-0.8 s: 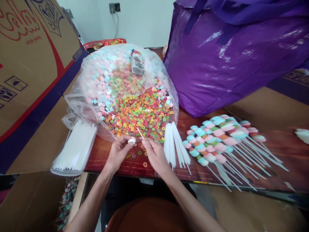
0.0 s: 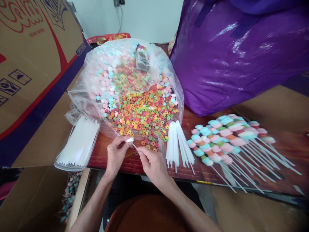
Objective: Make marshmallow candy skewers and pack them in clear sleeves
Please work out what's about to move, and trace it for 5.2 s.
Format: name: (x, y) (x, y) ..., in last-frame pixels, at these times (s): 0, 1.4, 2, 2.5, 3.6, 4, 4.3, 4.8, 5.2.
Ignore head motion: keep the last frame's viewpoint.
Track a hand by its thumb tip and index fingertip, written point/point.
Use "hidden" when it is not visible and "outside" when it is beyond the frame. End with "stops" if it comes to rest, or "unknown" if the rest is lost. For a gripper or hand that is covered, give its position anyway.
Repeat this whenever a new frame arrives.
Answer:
white skewer stick: (137, 148) (142, 146) (140, 146) (140, 145) (138, 147) (143, 145) stops
white-pink marshmallow: (129, 140) (140, 143) (138, 144) (138, 142) (137, 146) (141, 142) stops
orange candy ring: hidden (130, 134) (129, 136) (132, 136) (135, 144) (138, 138) stops
left hand: (132, 142)/(130, 138) (133, 137)/(129, 132) (132, 137)/(128, 135) (131, 137)/(129, 135) (134, 144)/(135, 141) (107, 114)/(110, 112) (111, 110)/(112, 108) (111, 112)/(112, 110) (113, 112)/(112, 110)
right hand: (141, 151)/(134, 153) (145, 149)/(142, 154) (144, 149)/(141, 155) (143, 148)/(140, 151) (140, 148)/(140, 156) (144, 146)/(142, 151) stops

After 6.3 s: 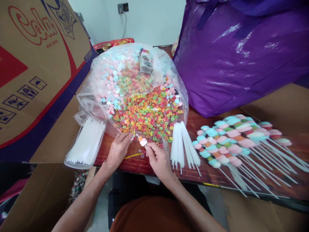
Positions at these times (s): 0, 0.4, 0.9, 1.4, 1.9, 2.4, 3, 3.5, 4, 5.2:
white skewer stick: (146, 145) (145, 145) (143, 147) (141, 150) (140, 150) (142, 147) (150, 147) (148, 146) (150, 145) (148, 148)
white-pink marshmallow: (143, 142) (143, 143) (141, 144) (139, 147) (138, 147) (139, 144) (147, 144) (146, 142) (148, 142) (146, 145)
orange candy ring: (141, 139) (140, 139) (138, 140) (135, 144) (135, 145) (137, 143) (145, 141) (143, 140) (145, 139) (142, 143)
pale blue marshmallow: (132, 137) (132, 138) (129, 136) (130, 139) (133, 141) (136, 141) (142, 138) (141, 136) (143, 136) (139, 141)
left hand: (131, 140)/(136, 136) (132, 139)/(135, 135) (131, 139)/(130, 133) (132, 141)/(131, 135) (132, 144)/(135, 139) (134, 143)/(136, 138) (132, 135)/(134, 133) (134, 135)/(138, 135) (137, 136)/(139, 135) (138, 139)/(136, 137)
right hand: (147, 146)/(145, 151) (147, 147)/(144, 151) (145, 148)/(143, 153) (144, 150)/(144, 158) (143, 152)/(140, 157) (144, 147)/(142, 153) (152, 148)/(149, 151) (151, 148)/(146, 146) (154, 148)/(148, 147) (153, 151)/(146, 150)

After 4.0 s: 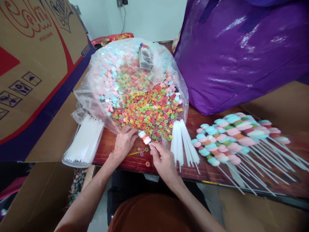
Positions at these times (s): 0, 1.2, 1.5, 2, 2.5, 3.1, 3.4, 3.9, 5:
white skewer stick: (149, 144) (147, 147) (146, 148) (145, 152) (150, 146) (148, 146) (147, 147) stops
white-pink marshmallow: (147, 140) (145, 144) (143, 146) (142, 150) (147, 143) (145, 143) (145, 143) stops
orange candy ring: (144, 137) (142, 142) (140, 143) (140, 148) (145, 141) (142, 141) (142, 141) (141, 142) (140, 142)
pale blue marshmallow: (142, 134) (138, 139) (137, 141) (137, 148) (142, 138) (140, 138) (139, 138) (138, 139) (137, 139)
yellow-orange candy ring: hidden (134, 136) (133, 139) (134, 147) (140, 135) (137, 136) (136, 136) stops
left hand: (136, 134)/(138, 133) (137, 137)/(135, 135) (136, 140)/(135, 139) (137, 147)/(134, 146) (123, 120)/(126, 120) (110, 108)/(112, 107) (109, 106)/(109, 105) (107, 105)/(105, 98) (110, 109)/(112, 106)
right hand: (153, 146)/(148, 145) (152, 149)/(145, 148) (151, 149)/(145, 151) (147, 153)/(143, 159) (151, 146)/(150, 154) (149, 146)/(146, 151) stops

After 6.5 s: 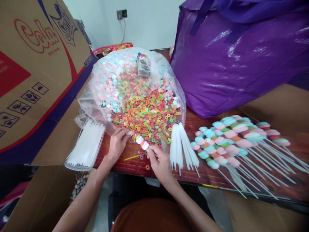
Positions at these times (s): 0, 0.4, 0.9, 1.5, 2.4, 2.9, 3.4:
pink marshmallow: (129, 133) (130, 132) (131, 132) (133, 134) (141, 139) (136, 136) (139, 137)
left hand: (130, 134)/(131, 133) (131, 133)/(133, 133) (131, 132)/(131, 128) (133, 136)/(133, 132) (139, 140)/(142, 136) (136, 138)/(136, 132) (141, 141)/(137, 134)

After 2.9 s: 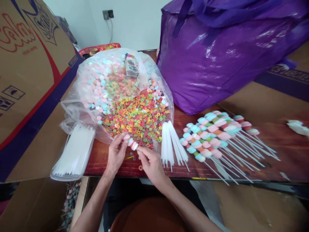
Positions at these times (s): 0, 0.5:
right hand: (139, 151)/(134, 151) (141, 152)/(141, 159)

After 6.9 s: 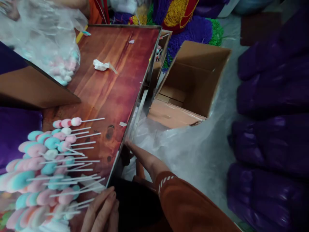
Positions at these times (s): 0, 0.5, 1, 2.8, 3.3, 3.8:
open empty cardboard box: (188, 85) (188, 85) (188, 85) (183, 96) (177, 112) (172, 128)

